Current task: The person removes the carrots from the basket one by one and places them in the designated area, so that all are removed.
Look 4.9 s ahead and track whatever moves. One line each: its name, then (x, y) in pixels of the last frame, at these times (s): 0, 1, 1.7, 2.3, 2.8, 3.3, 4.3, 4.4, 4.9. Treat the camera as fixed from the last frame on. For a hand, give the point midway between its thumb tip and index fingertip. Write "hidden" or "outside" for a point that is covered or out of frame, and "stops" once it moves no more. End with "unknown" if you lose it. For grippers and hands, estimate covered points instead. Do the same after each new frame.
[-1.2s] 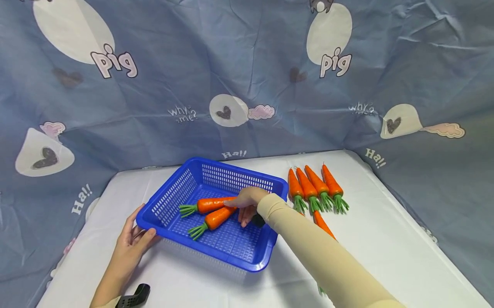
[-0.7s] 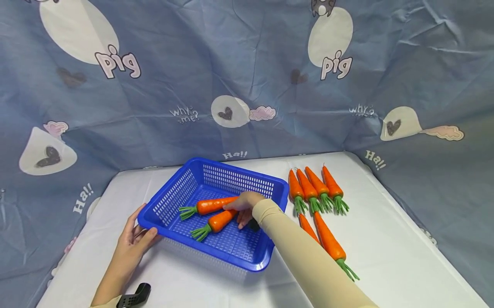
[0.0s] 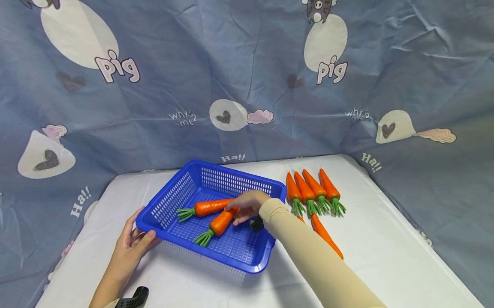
orange carrot with green top: (222, 222) (230, 200) (238, 190) (256, 181) (283, 181) (314, 186) (348, 231) (350, 235) (351, 245)
right hand: (224, 212) (228, 194) (233, 182) (249, 172) (276, 172) (306, 180) (339, 222) (340, 226) (340, 236)

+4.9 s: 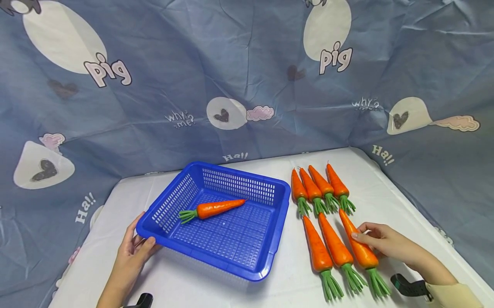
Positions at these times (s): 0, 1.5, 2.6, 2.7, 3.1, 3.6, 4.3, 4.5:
orange carrot with green top: (360, 248) (350, 240) stops
right hand: (349, 238) (340, 232) (344, 225) (346, 223) (338, 207) (282, 195) (224, 201) (212, 204)

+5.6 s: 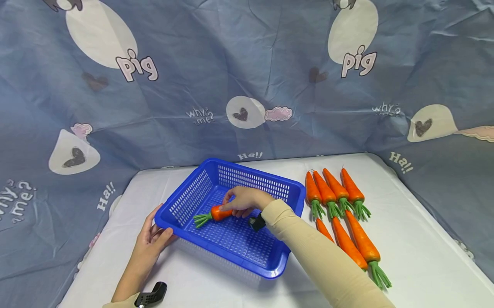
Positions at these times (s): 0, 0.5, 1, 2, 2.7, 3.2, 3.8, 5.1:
orange carrot with green top: (225, 210) (224, 213) (224, 216) (224, 215) (222, 212) (226, 215) (227, 217) (234, 225)
right hand: (217, 209) (215, 211) (218, 213) (213, 215) (204, 218) (210, 221) (217, 220) (224, 214)

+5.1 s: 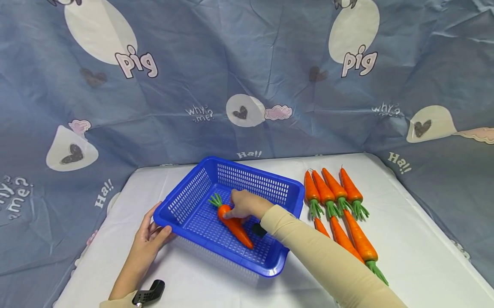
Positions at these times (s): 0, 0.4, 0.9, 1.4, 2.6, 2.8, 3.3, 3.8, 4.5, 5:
orange carrot with green top: (233, 223) (234, 223) (235, 222) (233, 221) (235, 223) (234, 222) (232, 219) (225, 211) (223, 210) (228, 206)

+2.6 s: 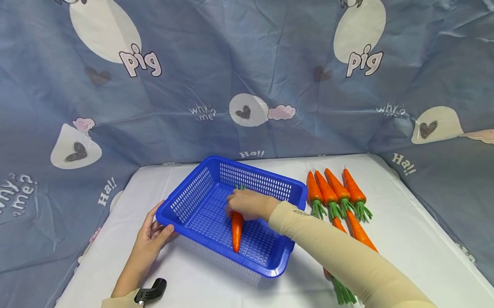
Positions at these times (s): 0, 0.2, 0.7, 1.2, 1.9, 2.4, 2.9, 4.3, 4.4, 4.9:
orange carrot with green top: (237, 222) (236, 222) (234, 219) (227, 211) (225, 210) (230, 206) (237, 197) (259, 180) (262, 180) (283, 176)
right hand: (230, 216) (229, 216) (227, 214) (223, 213) (220, 212) (223, 207) (230, 199) (255, 182) (258, 181) (277, 177)

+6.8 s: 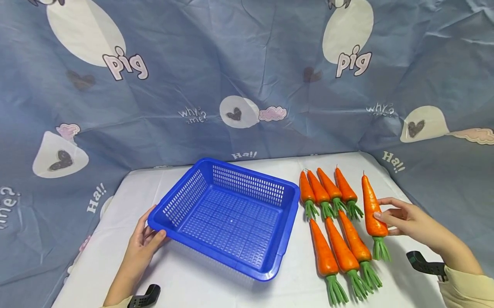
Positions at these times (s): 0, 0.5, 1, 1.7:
orange carrot with green top: (373, 215) (378, 237) (380, 251) (381, 259)
right hand: (369, 211) (375, 232) (374, 245) (374, 252)

